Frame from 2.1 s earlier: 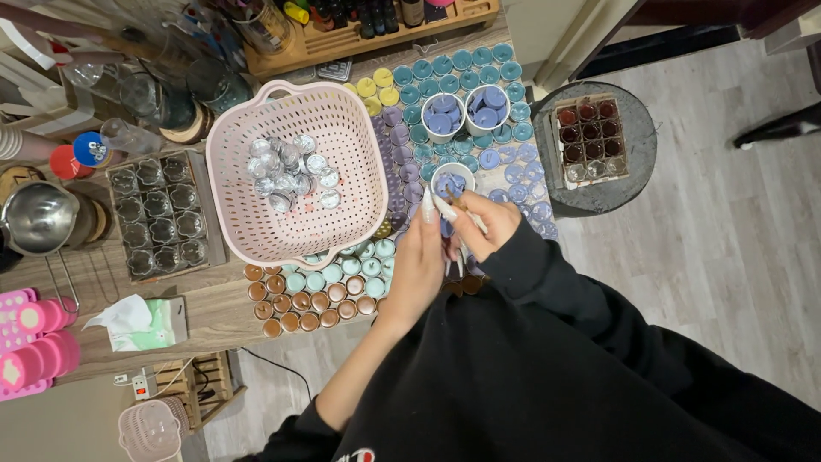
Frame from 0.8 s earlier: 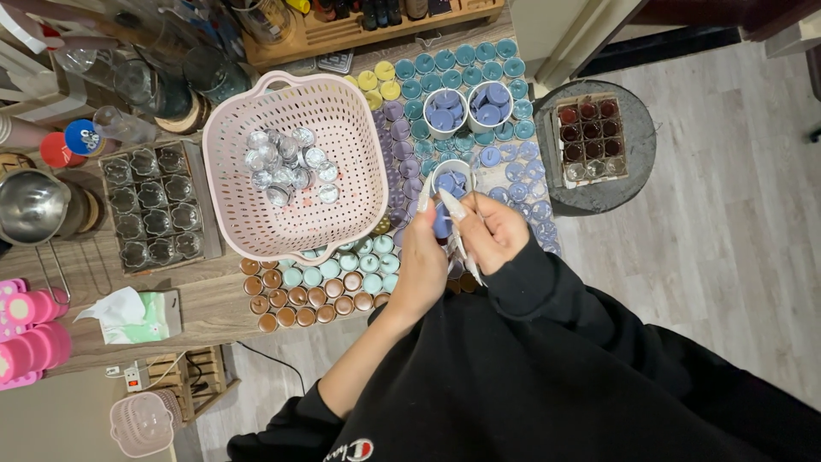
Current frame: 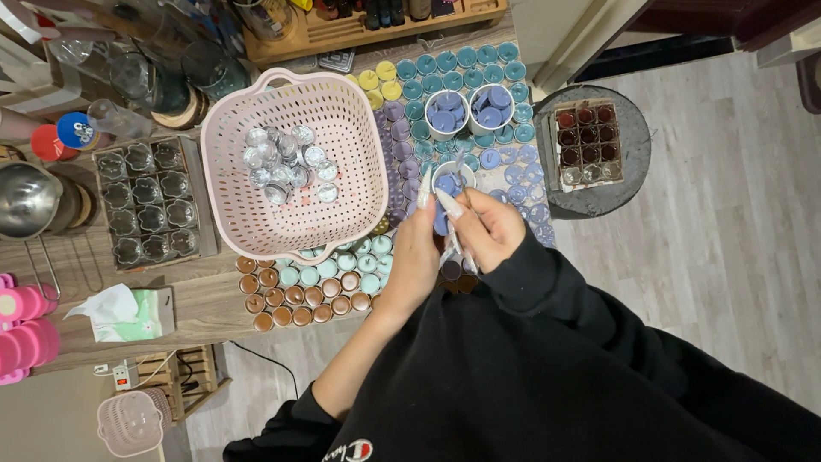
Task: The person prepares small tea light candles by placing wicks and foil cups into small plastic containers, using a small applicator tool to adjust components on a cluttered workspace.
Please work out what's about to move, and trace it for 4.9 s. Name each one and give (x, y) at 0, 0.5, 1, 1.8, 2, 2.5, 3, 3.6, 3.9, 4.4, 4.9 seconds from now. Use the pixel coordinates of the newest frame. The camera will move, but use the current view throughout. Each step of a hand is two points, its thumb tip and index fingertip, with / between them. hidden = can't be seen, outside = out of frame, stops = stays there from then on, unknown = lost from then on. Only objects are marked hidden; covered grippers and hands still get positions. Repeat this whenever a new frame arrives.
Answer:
small wooden-handled applicator tool: (462, 184) (470, 181) (476, 180) (498, 164) (512, 161) (523, 188) (474, 200) (505, 187) (503, 187) (503, 204) (494, 178)
white paper cup of blue wax discs: (453, 180) (453, 180) (453, 180) (453, 180) (453, 180) (452, 183) (440, 241) (447, 209) (462, 196) (461, 199) (465, 205)
foil tea light cup: (439, 221) (440, 215) (369, 193) (268, 152) hidden hidden hidden hidden hidden hidden hidden
blue wax disc with wick: (441, 219) (443, 211) (455, 189) (455, 189) (455, 189) (455, 189) (441, 248) (448, 215) (462, 202) (461, 204) (465, 211)
left hand: (430, 204)/(440, 219) (432, 202)/(448, 206) (349, 190)/(374, 176) (264, 158)/(270, 154) (300, 162)/(278, 145) (460, 209)/(442, 156) (444, 266)/(433, 215) (454, 235)/(436, 186) (466, 222)/(454, 174) (467, 223)/(452, 176) (467, 230)/(454, 182)
right hand: (452, 210)/(446, 223) (464, 201)/(456, 215) (468, 182)/(471, 183) (489, 164)/(493, 166) (504, 167)/(511, 167) (520, 194)/(526, 188) (481, 206)/(483, 206) (507, 198)/(509, 208) (500, 191)/(499, 199) (505, 214)/(507, 220) (487, 190)/(497, 169)

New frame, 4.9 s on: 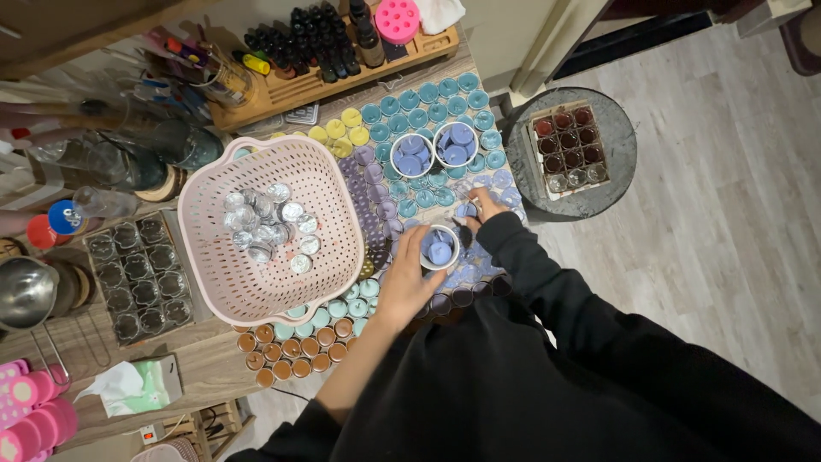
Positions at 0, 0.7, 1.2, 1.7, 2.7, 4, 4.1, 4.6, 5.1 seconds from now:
small wooden-handled applicator tool: (472, 205) (479, 196) (502, 203) (534, 191) (466, 217) hidden hidden (454, 208) (421, 248)
white paper cup of blue wax discs: (439, 248) (436, 251) (441, 228) (443, 230) (434, 240) stops
blue wax disc with wick: (440, 253) (439, 256) (443, 233) (445, 235) hidden hidden hidden hidden hidden
foil tea light cup: (467, 210) (470, 209) (486, 214) (512, 207) (449, 278) (345, 273) (333, 282) (329, 316) (368, 310)
blue wax disc with wick: (467, 209) (470, 208) (486, 213) (512, 207) (448, 275) (439, 232) (437, 231) hidden hidden
left hand: (444, 272)/(425, 225) (445, 276)/(423, 229) (450, 250)/(429, 206) (452, 261)/(424, 206) (467, 271)/(447, 240) (343, 250)/(366, 211) (337, 251)/(359, 214) (329, 253)/(381, 272) (351, 249)/(413, 269)
right hand: (467, 219)/(473, 197) (469, 217)/(477, 203) (490, 213)/(499, 209) (515, 205)/(525, 208) (468, 241)/(453, 246) (450, 220)/(459, 218) (448, 224)/(458, 220) (445, 228)/(439, 231) (411, 272)/(398, 258)

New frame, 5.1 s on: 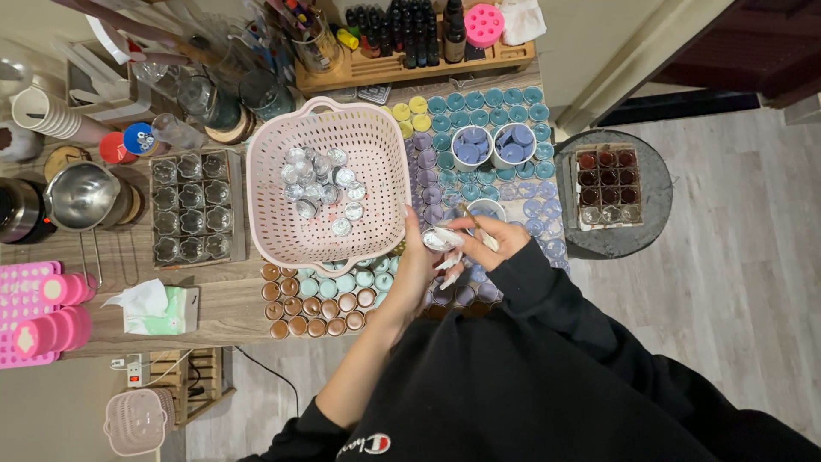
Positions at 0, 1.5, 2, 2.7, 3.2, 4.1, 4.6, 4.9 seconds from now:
small wooden-handled applicator tool: (472, 221) hidden (521, 216) (512, 229) (547, 236) (547, 230) (545, 223) (531, 233)
foil tea light cup: (439, 239) (443, 237) (449, 244) (472, 260) (498, 259) (500, 242) (494, 240) (483, 246)
left hand: (407, 210)/(458, 241) (419, 210)/(460, 232) (410, 218)/(469, 245) (503, 299)/(473, 231) (515, 278)/(498, 239) (491, 243)/(502, 218) (468, 232)/(498, 205) (472, 231)/(490, 212)
right hand: (459, 241)/(448, 228) (476, 240)/(454, 227) (509, 225)/(481, 212) (495, 242)/(474, 228) (514, 255)/(513, 240) (516, 239)/(510, 224) (515, 234)/(507, 223) (503, 238)/(494, 228)

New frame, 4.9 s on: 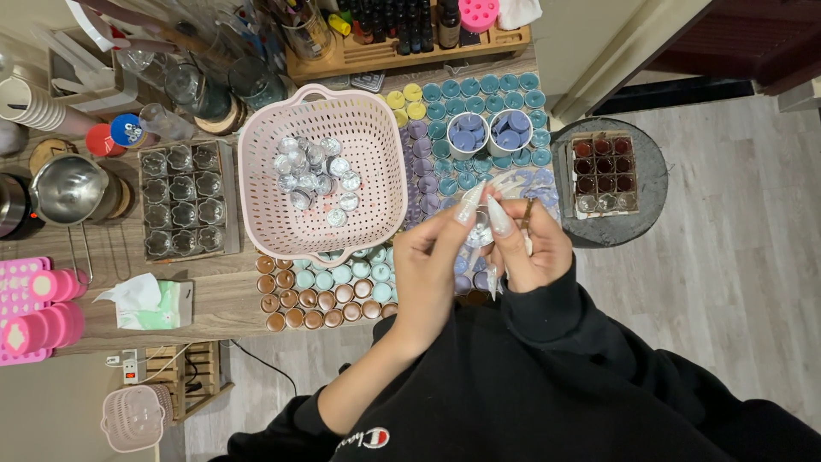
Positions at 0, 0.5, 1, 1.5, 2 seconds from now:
left hand: (469, 213)/(486, 195) (458, 210)/(491, 185) (468, 215)/(467, 188) (461, 236)/(460, 184) (472, 259)/(468, 207)

